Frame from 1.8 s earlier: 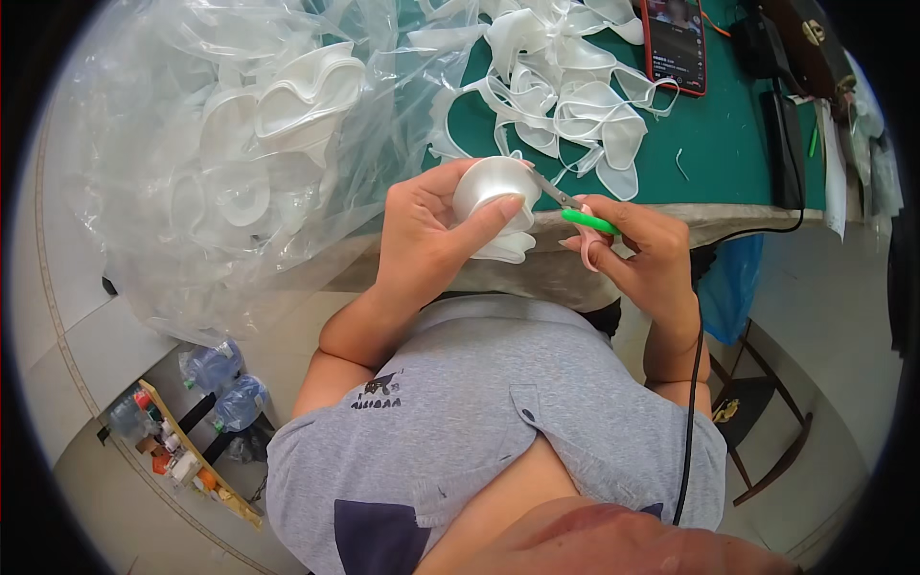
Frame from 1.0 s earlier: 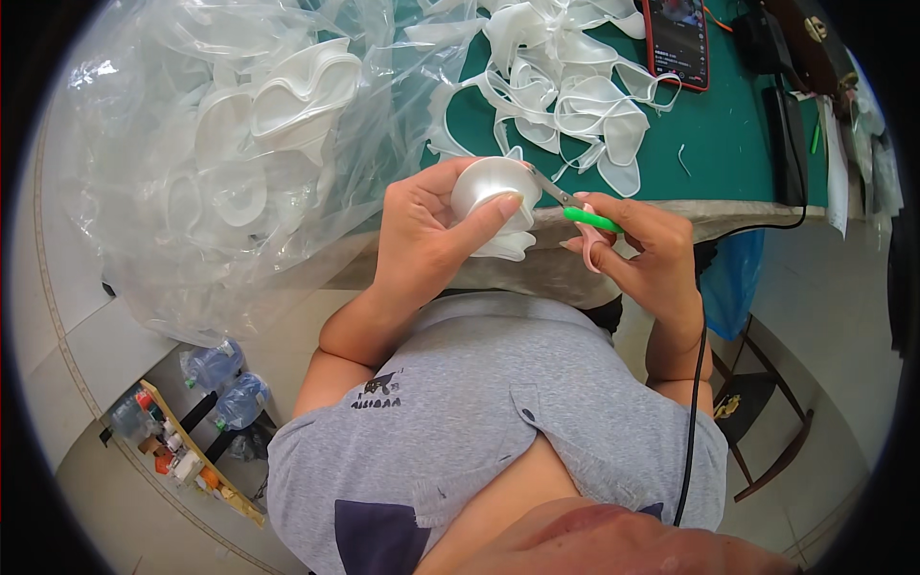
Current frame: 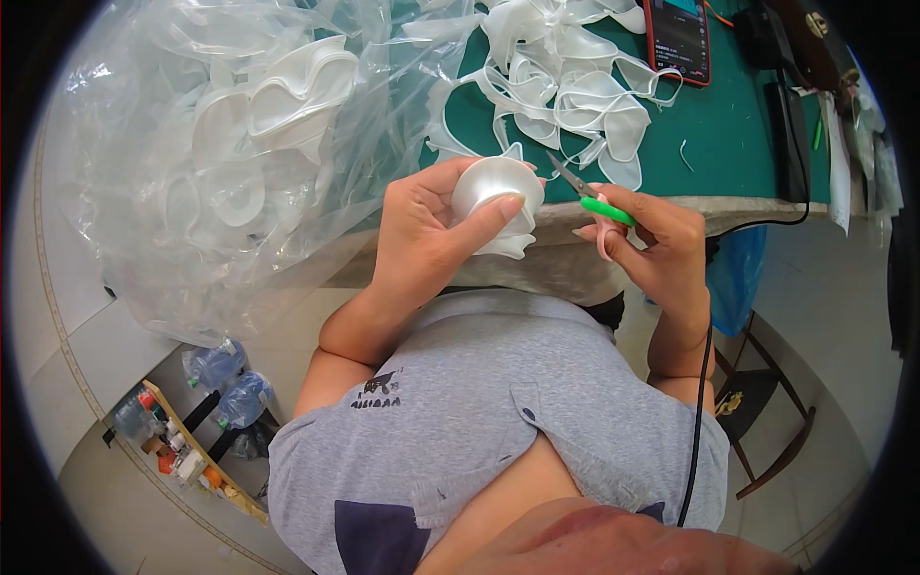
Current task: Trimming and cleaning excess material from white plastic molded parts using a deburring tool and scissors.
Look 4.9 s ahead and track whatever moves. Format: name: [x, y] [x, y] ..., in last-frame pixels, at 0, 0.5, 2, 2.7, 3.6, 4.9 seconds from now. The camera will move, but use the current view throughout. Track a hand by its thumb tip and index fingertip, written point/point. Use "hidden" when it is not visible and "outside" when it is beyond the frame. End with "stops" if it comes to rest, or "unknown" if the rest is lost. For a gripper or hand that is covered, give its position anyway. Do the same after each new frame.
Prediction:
white molded plastic goggle frame: [497, 201] [496, 201] [498, 203] [503, 186] [514, 147] [501, 152]
pink-handled scissors: [594, 200] [583, 209] [612, 182] [605, 137] [611, 125] [611, 125]
green-handled deburring tool: [604, 210] [593, 219] [621, 188] [623, 135] [701, 144] [629, 212]
left hand: [517, 204]/[522, 173] [516, 203]/[521, 172] [519, 212]/[520, 179] [452, 144]/[490, 128] [481, 166]/[492, 138] [515, 189]/[519, 158]
right hand: [604, 228]/[596, 190] [598, 235]/[589, 199] [613, 215]/[608, 181] [615, 161]/[624, 145] [670, 145]/[632, 145] [562, 195]/[566, 181]

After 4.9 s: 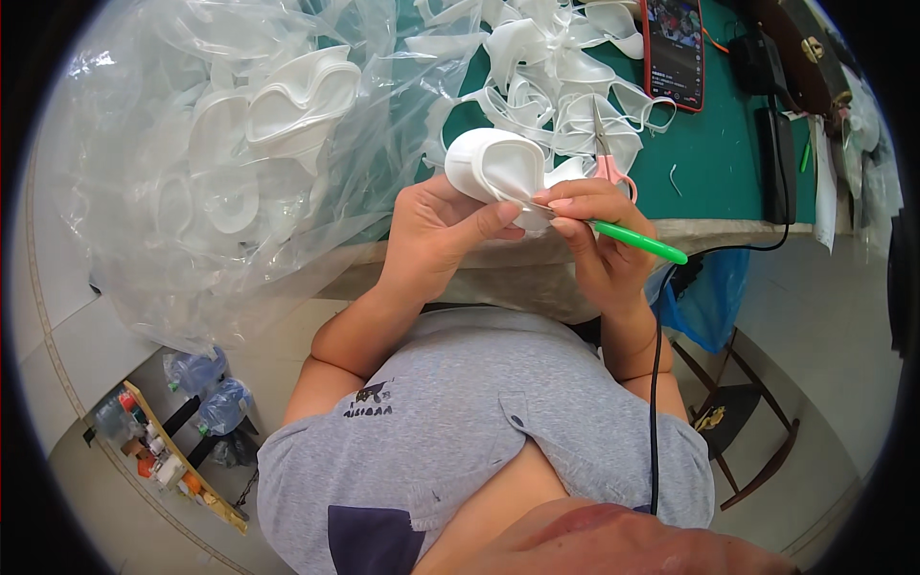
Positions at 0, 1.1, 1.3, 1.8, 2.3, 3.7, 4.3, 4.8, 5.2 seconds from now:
white molded plastic goggle frame: [499, 172] [512, 149] [527, 164] [502, 161] [508, 177] [507, 176] [495, 178] [476, 181] [482, 180]
green-handled deburring tool: [621, 236] [660, 179] [662, 184] [578, 238] [587, 234] [632, 226] [652, 232] [596, 222] [691, 43]
smartphone in red case: [673, 52] [673, 52] [673, 52] [673, 52] [673, 52] [673, 52] [673, 52] [673, 52] [667, 33]
left hand: [511, 209]/[516, 178] [545, 232]/[535, 175] [500, 182]/[510, 168] [469, 176]/[482, 163] [458, 191]/[501, 148] [494, 203]/[506, 110] [484, 162]/[486, 132] [486, 212]/[470, 141] [484, 209]/[466, 142]
right hand: [556, 217]/[562, 204] [593, 171]/[583, 161] [606, 160]/[594, 143] [532, 188]/[546, 183] [541, 180]/[570, 177] [582, 168]/[620, 174] [597, 196]/[608, 177] [541, 209]/[552, 196] [640, 47]/[706, 43]

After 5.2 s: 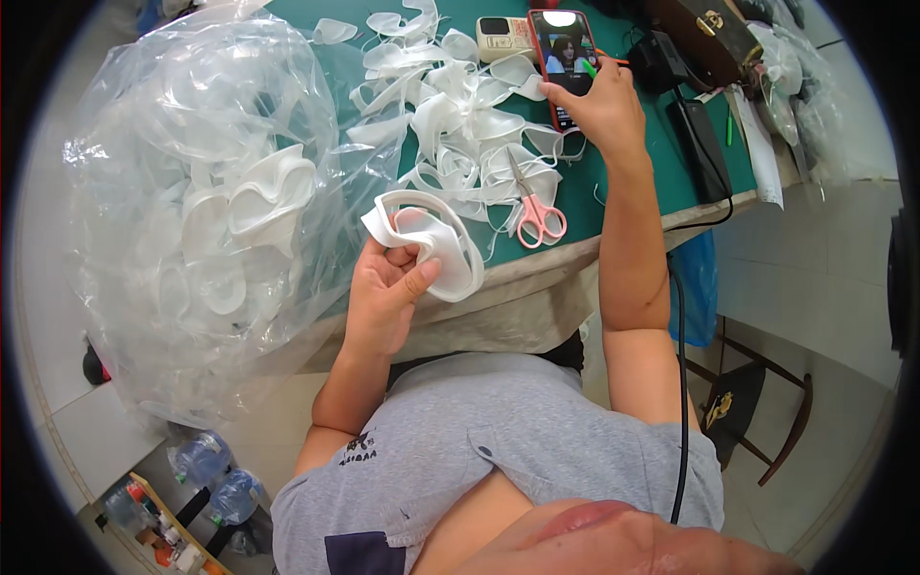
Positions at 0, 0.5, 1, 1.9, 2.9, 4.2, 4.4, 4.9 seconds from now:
white molded plastic goggle frame: [427, 241] [421, 237] [417, 234] [437, 226] [418, 218] [436, 162] [454, 173] [451, 188]
pink-handled scissors: [530, 206] [530, 206] [530, 206] [529, 196] [527, 244] [478, 150] [484, 146] [479, 156]
green-handled deburring tool: [589, 68] [582, 54] [581, 58] [548, 245] [562, 288] [500, 144] [503, 144] [505, 154]
left hand: [432, 265]/[409, 212] [421, 253]/[402, 206] [420, 256]/[403, 207] [435, 254]/[404, 205] [399, 258]/[343, 192] [437, 201]/[386, 145] [435, 193]/[407, 157] [449, 217]/[460, 196]
right hand: [544, 87]/[605, 61] [543, 72]/[601, 42] [543, 71]/[598, 41] [533, 238]/[547, 206] [516, 262]/[528, 229] [460, 185]/[466, 151] [461, 184]/[468, 152] [470, 188]/[463, 160]

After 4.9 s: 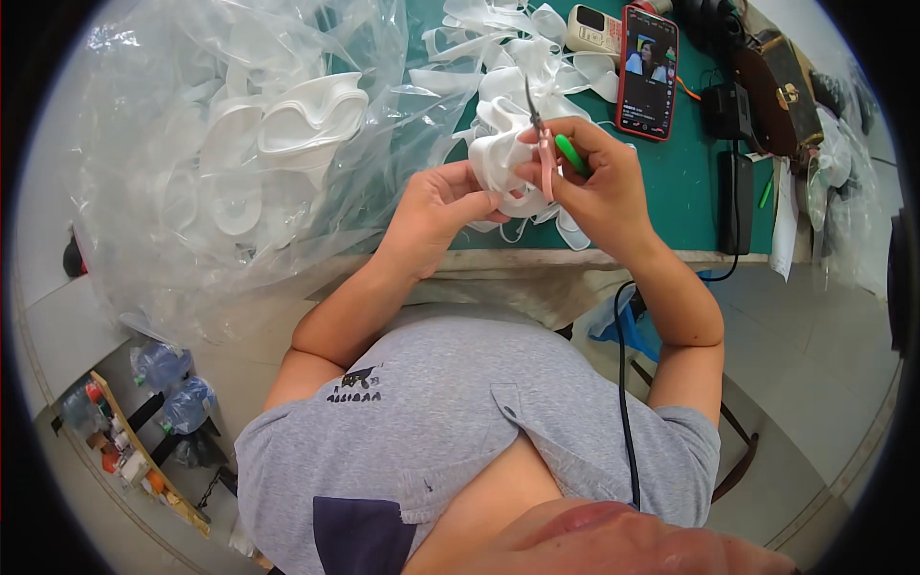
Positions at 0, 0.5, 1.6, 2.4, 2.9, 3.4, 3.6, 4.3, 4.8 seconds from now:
white molded plastic goggle frame: [506, 165] [513, 160] [518, 168] [517, 169] [517, 170] [516, 171] [513, 170] [527, 175] [518, 180]
pink-handled scissors: [543, 144] [600, 162] [573, 215] [572, 214] [571, 216] [566, 216] [562, 214] [614, 181] [569, 184]
green-handled deburring tool: [569, 152] [624, 179] [602, 220] [599, 221] [600, 222] [594, 222] [590, 221] [618, 192] [582, 182]
right hand: [525, 172]/[527, 143] [574, 179]/[578, 137] [604, 233]/[575, 201] [605, 233]/[573, 199] [605, 235]/[572, 201] [594, 236]/[563, 204] [586, 235]/[560, 203] [562, 225]/[581, 183] [528, 212]/[554, 179]

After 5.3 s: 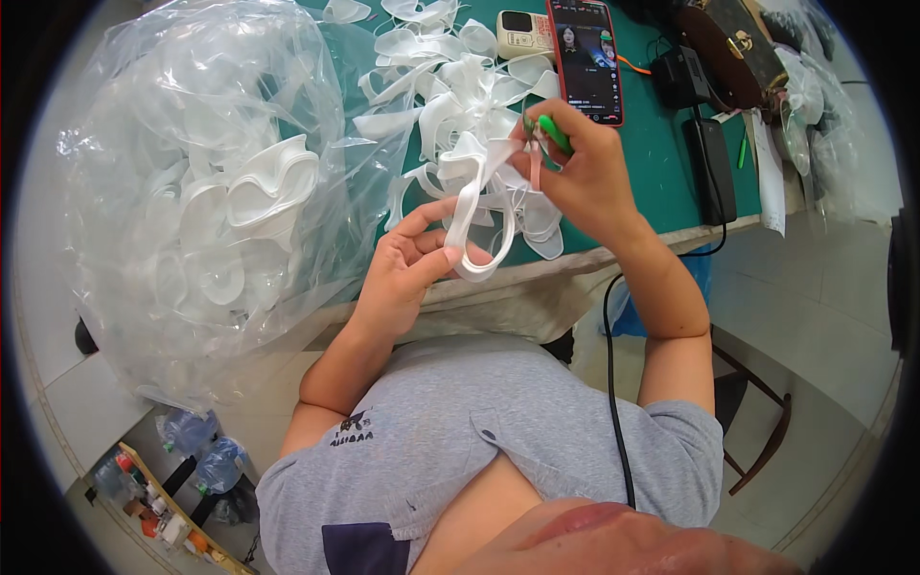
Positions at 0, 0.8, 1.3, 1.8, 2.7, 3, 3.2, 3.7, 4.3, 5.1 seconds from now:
white molded plastic goggle frame: [479, 208] [464, 218] [445, 198] [438, 204] [435, 200] [434, 200] [436, 197] [434, 205] [459, 234] [443, 247]
pink-handled scissors: [535, 152] [540, 198] [563, 224] [535, 244] [518, 239] [516, 239] [568, 226] [518, 195] [536, 110] [623, 196]
green-handled deburring tool: [552, 134] [542, 185] [583, 233] [560, 249] [543, 247] [542, 248] [583, 221] [519, 170] [555, 89] [638, 203]
left hand: [458, 251]/[464, 203] [452, 211]/[479, 200] [445, 216]/[441, 188] [454, 223]/[440, 199] [448, 221]/[431, 189] [446, 218]/[428, 182] [444, 220]/[425, 181] [452, 224]/[436, 186] [494, 290]/[504, 239] [350, 193]/[398, 268]
right hand: [515, 156]/[523, 135] [511, 243]/[508, 202] [550, 232]/[540, 210] [556, 257]/[528, 239] [539, 256]/[514, 235] [539, 255]/[517, 236] [553, 237]/[549, 224] [478, 214]/[490, 180] [529, 120]/[541, 86] [607, 221]/[601, 197]

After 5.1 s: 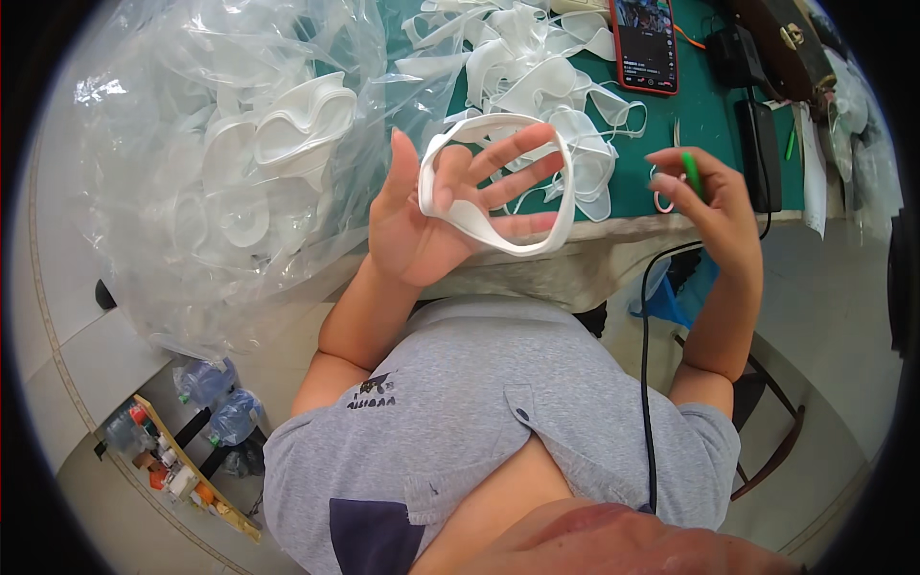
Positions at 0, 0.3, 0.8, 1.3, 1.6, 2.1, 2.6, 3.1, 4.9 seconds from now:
white molded plastic goggle frame: [492, 190] [504, 195] [526, 189] [783, 306] [713, 323] hidden hidden hidden hidden
green-handled deburring tool: [691, 172] [603, 217] [625, 207] [818, 355] [741, 343] [697, 300] [759, 256] [710, 206] [553, 123]
white molded plastic goggle frame: [305, 122] [305, 122] [305, 122] [305, 122] [305, 122] [305, 122] [305, 122] [283, 108] [471, 172]
left hand: [391, 126]/[440, 208] [405, 120]/[439, 198] [422, 140]/[491, 201] [524, 280]/[544, 250] [490, 243]/[500, 224] [457, 249]/[449, 234] [242, 170]/[228, 147] [250, 120]/[245, 98] [422, 159]/[472, 133]
right hand: [659, 187]/[653, 162] [584, 255]/[558, 222] [598, 235]/[591, 222] [805, 342]/[807, 330] [727, 337]/[728, 343] [686, 298]/[682, 306] [741, 247]/[736, 247] [680, 196]/[679, 195] [506, 142]/[514, 126]

